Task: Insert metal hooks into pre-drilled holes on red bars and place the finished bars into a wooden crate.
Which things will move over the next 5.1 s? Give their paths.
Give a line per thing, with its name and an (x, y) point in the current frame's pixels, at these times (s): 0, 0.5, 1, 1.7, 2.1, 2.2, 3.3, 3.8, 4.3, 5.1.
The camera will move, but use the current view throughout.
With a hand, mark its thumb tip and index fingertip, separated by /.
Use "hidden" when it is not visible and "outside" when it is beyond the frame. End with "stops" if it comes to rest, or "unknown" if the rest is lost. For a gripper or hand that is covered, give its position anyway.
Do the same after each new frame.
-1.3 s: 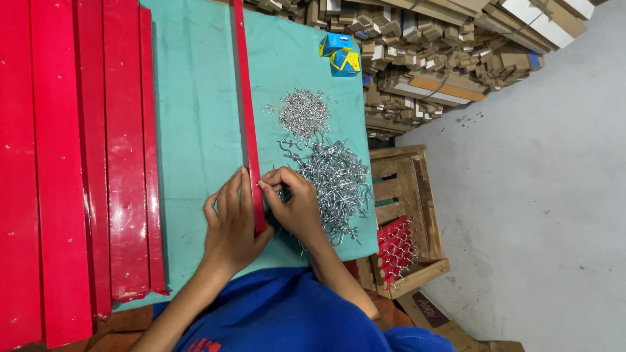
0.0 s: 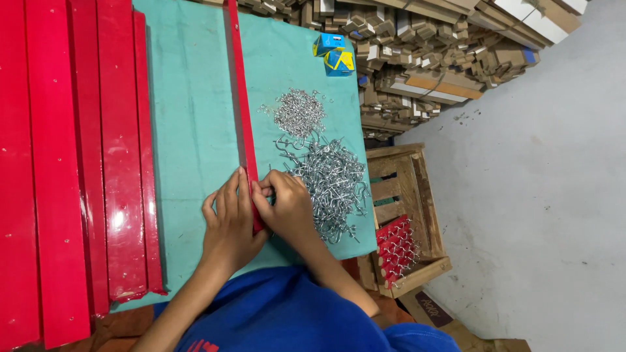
long red bar: (244, 112) (242, 112) (243, 112) (243, 113) (243, 113) (243, 112) (242, 110) (243, 112) (241, 113) (229, 113)
right hand: (252, 187)/(262, 192) (249, 185)/(264, 190) (252, 186)/(262, 190) (253, 184)/(262, 192) (250, 185)/(261, 188) (251, 184)/(263, 194) (251, 185)/(256, 180) (257, 183)/(253, 180) (248, 181)/(258, 186) (292, 150)/(294, 146)

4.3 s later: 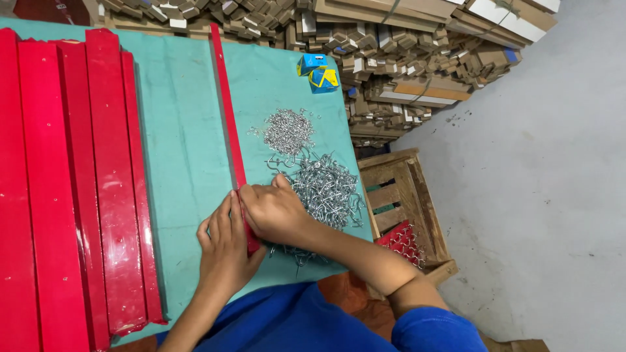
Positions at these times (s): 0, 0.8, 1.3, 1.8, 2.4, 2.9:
long red bar: (232, 135) (219, 137) (218, 137) (225, 165) (154, 169) (209, 140)
metal hook: hidden hidden (287, 155) (289, 157) (279, 167) (272, 192)
left hand: (263, 243)/(234, 196) (252, 249)/(233, 203) (251, 250)/(231, 206) (234, 272)/(247, 236) outside/(72, 27) (175, 11)/(183, 40)
right hand: (243, 201)/(253, 205) (284, 166)/(287, 162) (279, 153)/(282, 153) (284, 160)/(281, 155) (283, 170)/(280, 165) (276, 196)/(270, 191)

